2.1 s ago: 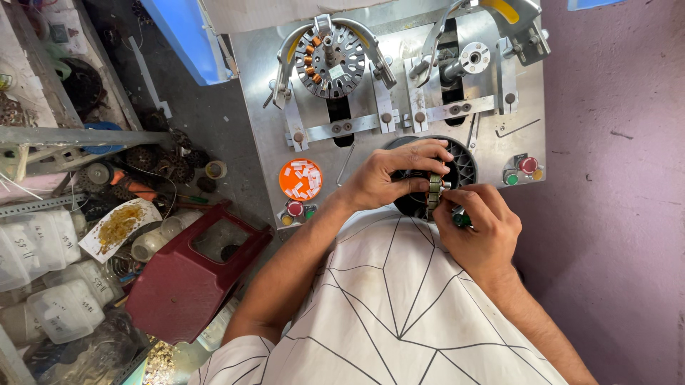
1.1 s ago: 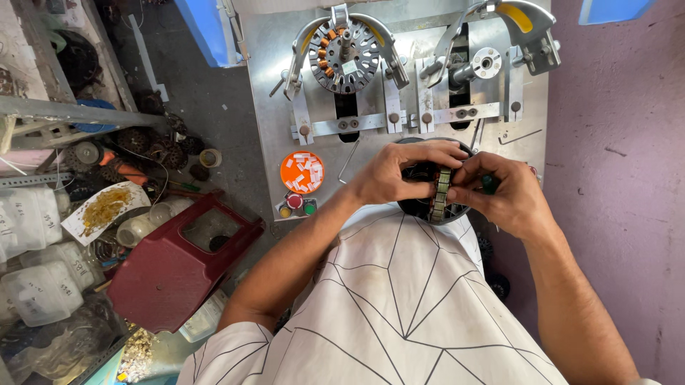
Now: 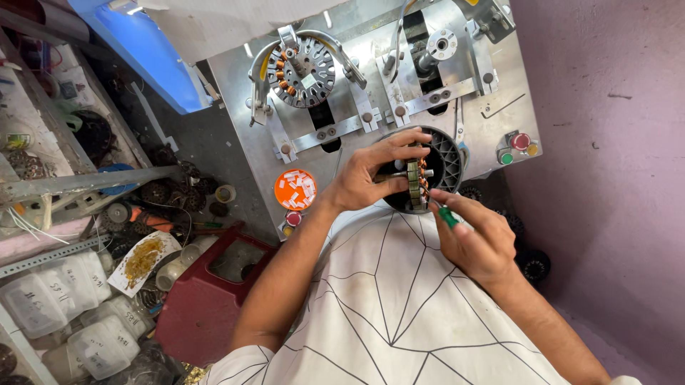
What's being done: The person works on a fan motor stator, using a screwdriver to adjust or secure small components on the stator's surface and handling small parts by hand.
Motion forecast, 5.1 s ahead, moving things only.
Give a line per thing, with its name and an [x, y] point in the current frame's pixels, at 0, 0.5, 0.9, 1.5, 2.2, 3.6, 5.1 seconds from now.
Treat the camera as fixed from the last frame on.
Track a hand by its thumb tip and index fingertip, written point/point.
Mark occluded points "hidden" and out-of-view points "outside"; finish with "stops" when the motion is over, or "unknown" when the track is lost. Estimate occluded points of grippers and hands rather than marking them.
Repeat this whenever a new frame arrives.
copper-wound stator with green rim and shaft: [416, 180] [405, 180] [407, 181] [342, 201] [342, 201] [342, 201] [383, 179]
green-handled screwdriver: [443, 212] [451, 211] [480, 184] [497, 180] [509, 155] [455, 192] [449, 206]
small white insulation piece: hidden hidden hidden hidden hidden [410, 197] [420, 180]
left hand: [409, 188]/[425, 155] [409, 188]/[421, 159] [410, 181]/[424, 156] [391, 168]/[381, 148] [295, 194]/[289, 193] [398, 206]/[395, 195] [404, 193]/[416, 163]
right hand: [435, 210]/[463, 216] [440, 196]/[478, 217] [454, 179]/[503, 173] [477, 184]/[497, 178] [489, 142]/[524, 124] [424, 195]/[423, 188] [425, 185]/[429, 180]

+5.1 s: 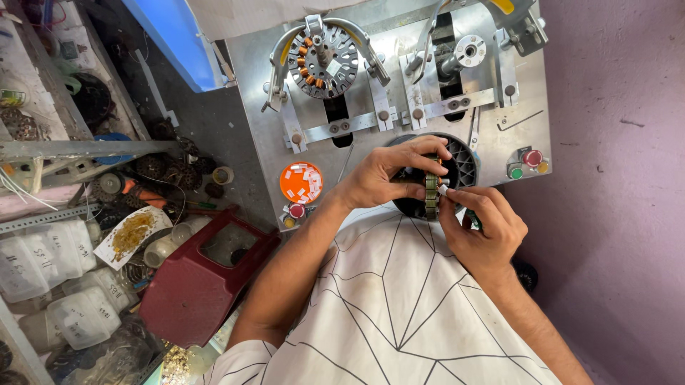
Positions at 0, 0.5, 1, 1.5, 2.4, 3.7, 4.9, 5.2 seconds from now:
copper-wound stator with green rim and shaft: [432, 192] [430, 196] [420, 200] [415, 196] [442, 196] [435, 203] [435, 180] [435, 180]
green-handled screwdriver: [470, 220] [462, 217] [488, 190] [475, 186] [494, 224] [496, 166] [453, 213] [491, 225]
small white insulation piece: hidden hidden hidden hidden hidden hidden [357, 201] [442, 210]
left hand: [424, 201]/[443, 173] [428, 191]/[442, 174] [425, 198]/[439, 175] [424, 198]/[438, 165] [419, 202]/[445, 171] [435, 195]/[446, 177] [351, 210]/[345, 204] [435, 215]/[431, 203]
right hand: [447, 195]/[454, 191] [444, 199]/[445, 192] [444, 195]/[447, 185] [448, 199]/[448, 187] [467, 219]/[533, 219] [480, 174]/[500, 154] [430, 212]/[423, 200] [448, 212]/[457, 204]

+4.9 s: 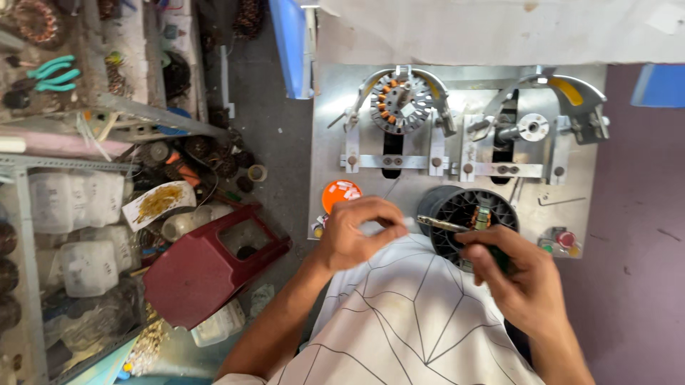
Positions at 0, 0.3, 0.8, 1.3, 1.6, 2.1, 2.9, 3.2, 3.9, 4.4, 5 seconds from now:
copper-wound stator with green rim and shaft: [481, 222] [481, 222] [481, 222] [486, 231] [483, 240] [482, 241] [480, 241] [482, 242] [482, 237] [480, 238] [476, 242]
green-handled screwdriver: [497, 257] [534, 274] [525, 277] [530, 269] [523, 273] [516, 270] [530, 250] [524, 235] [531, 239] [554, 270] [522, 267]
small white insulation piece: [409, 224] [490, 249] [491, 258] [501, 240] [497, 241] [495, 238] [490, 240] hidden hidden hidden hidden
left hand: [400, 230]/[397, 224] [486, 252]/[484, 239] [484, 255]/[489, 250] [479, 233]/[491, 205] [476, 243]/[503, 219] [476, 240]/[499, 220] [476, 237]/[498, 217] [475, 241]/[495, 217] [470, 249]/[499, 204] [481, 274]/[511, 212] [477, 244]/[501, 221]
right hand: [474, 250]/[468, 238] [494, 254]/[504, 247] [502, 261]/[504, 252] [510, 246]/[514, 242] [499, 246]/[509, 240] [496, 244]/[504, 241] [495, 247]/[499, 235] [494, 243]/[498, 234] [523, 245]/[534, 220] [532, 262]/[598, 275] [513, 260]/[543, 271]

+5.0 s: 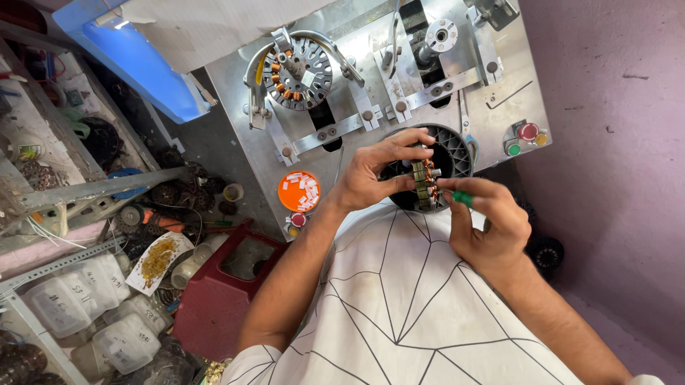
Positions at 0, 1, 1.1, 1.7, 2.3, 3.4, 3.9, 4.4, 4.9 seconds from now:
copper-wound stator with green rim and shaft: [423, 182] [433, 187] [433, 186] [431, 167] [431, 167] [431, 167] [426, 176] [431, 183] [431, 181]
green-handled screwdriver: [458, 197] [487, 150] [484, 142] [505, 152] [465, 186] [466, 204] [474, 203] [468, 202] [453, 194]
small white insulation piece: hidden hidden hidden hidden [256, 203] [432, 194] [439, 185] [435, 178] hidden
left hand: [417, 187]/[428, 155] [422, 183]/[432, 157] [424, 183]/[434, 156] [276, 197]/[269, 201] [251, 205]/[251, 201] [420, 200]/[420, 195] [409, 187]/[426, 147] [418, 188]/[427, 159] [416, 179]/[424, 158]
right hand: [451, 191]/[474, 194] [469, 155]/[507, 113] [468, 147]/[502, 105] [514, 156]/[507, 157] [467, 162]/[449, 134] [440, 196]/[441, 189] [443, 188]/[450, 178] [439, 183]/[445, 177] [434, 186]/[432, 177]

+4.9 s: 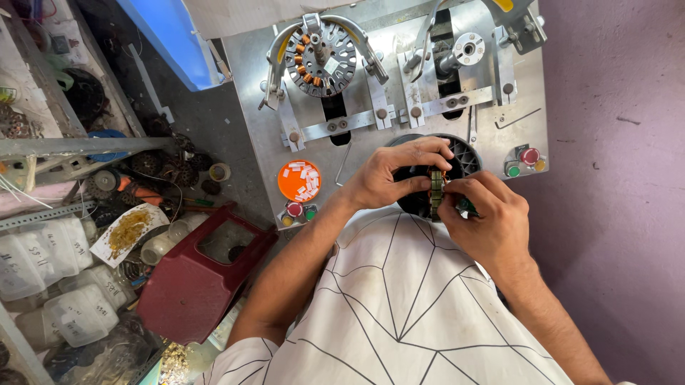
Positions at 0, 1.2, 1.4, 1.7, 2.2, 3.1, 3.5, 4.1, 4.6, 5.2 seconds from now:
green-handled screwdriver: [466, 206] [480, 189] [504, 186] [508, 191] [493, 215] [497, 194] [501, 166] [542, 202] [525, 174] [508, 197]
left hand: [430, 186]/[444, 166] [432, 195]/[442, 170] [423, 207]/[446, 161] [440, 224]/[454, 150] [430, 191]/[451, 156] [434, 188]/[452, 163] [431, 189]/[445, 164] [345, 173]/[338, 163] [302, 190]/[298, 184] [377, 206]/[374, 196]
right hand: [448, 195]/[449, 187] [451, 192]/[452, 178] [497, 187]/[513, 155] [511, 185]/[546, 173] [469, 204]/[526, 219] [475, 188]/[537, 177] [474, 172]/[530, 129] [504, 195]/[559, 189] [499, 170]/[562, 146] [439, 213]/[428, 192]

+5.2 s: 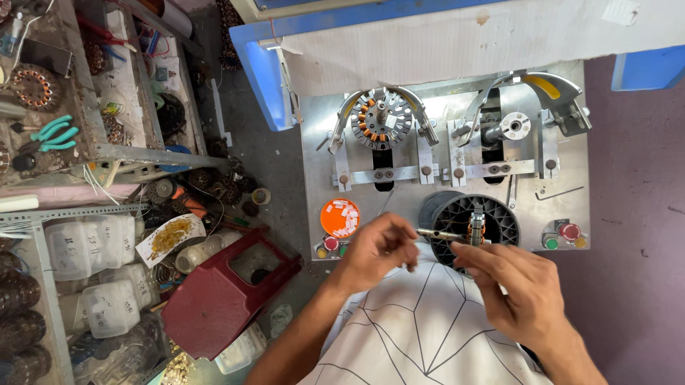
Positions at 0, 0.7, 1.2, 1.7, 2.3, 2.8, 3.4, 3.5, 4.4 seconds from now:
copper-wound stator with green rim and shaft: [476, 232] [476, 232] [476, 232] [476, 232] [476, 232] [476, 232] [476, 232] [476, 232] [474, 246]
green-handled screwdriver: [539, 260] [520, 280] [501, 263] [550, 281] [522, 288] [529, 300] [520, 300] [514, 297] [504, 280]
small white insulation piece: hidden [480, 256] [472, 250] [512, 253] [474, 260] [487, 272] [477, 268] [477, 267] [482, 247]
left hand: [412, 250]/[409, 240] [469, 258]/[468, 251] [466, 248]/[463, 241] [362, 221]/[359, 215] [461, 270]/[463, 246] [483, 271]/[481, 258] [472, 271]/[472, 258] [470, 269]/[470, 259] [467, 242]/[488, 223]
right hand: [471, 265]/[463, 244] [482, 260]/[492, 249] [473, 258]/[486, 250] [518, 261]/[525, 247] [480, 264]/[494, 249] [488, 269]/[497, 266] [478, 272]/[490, 265] [478, 269]/[488, 262] [484, 253]/[489, 248]

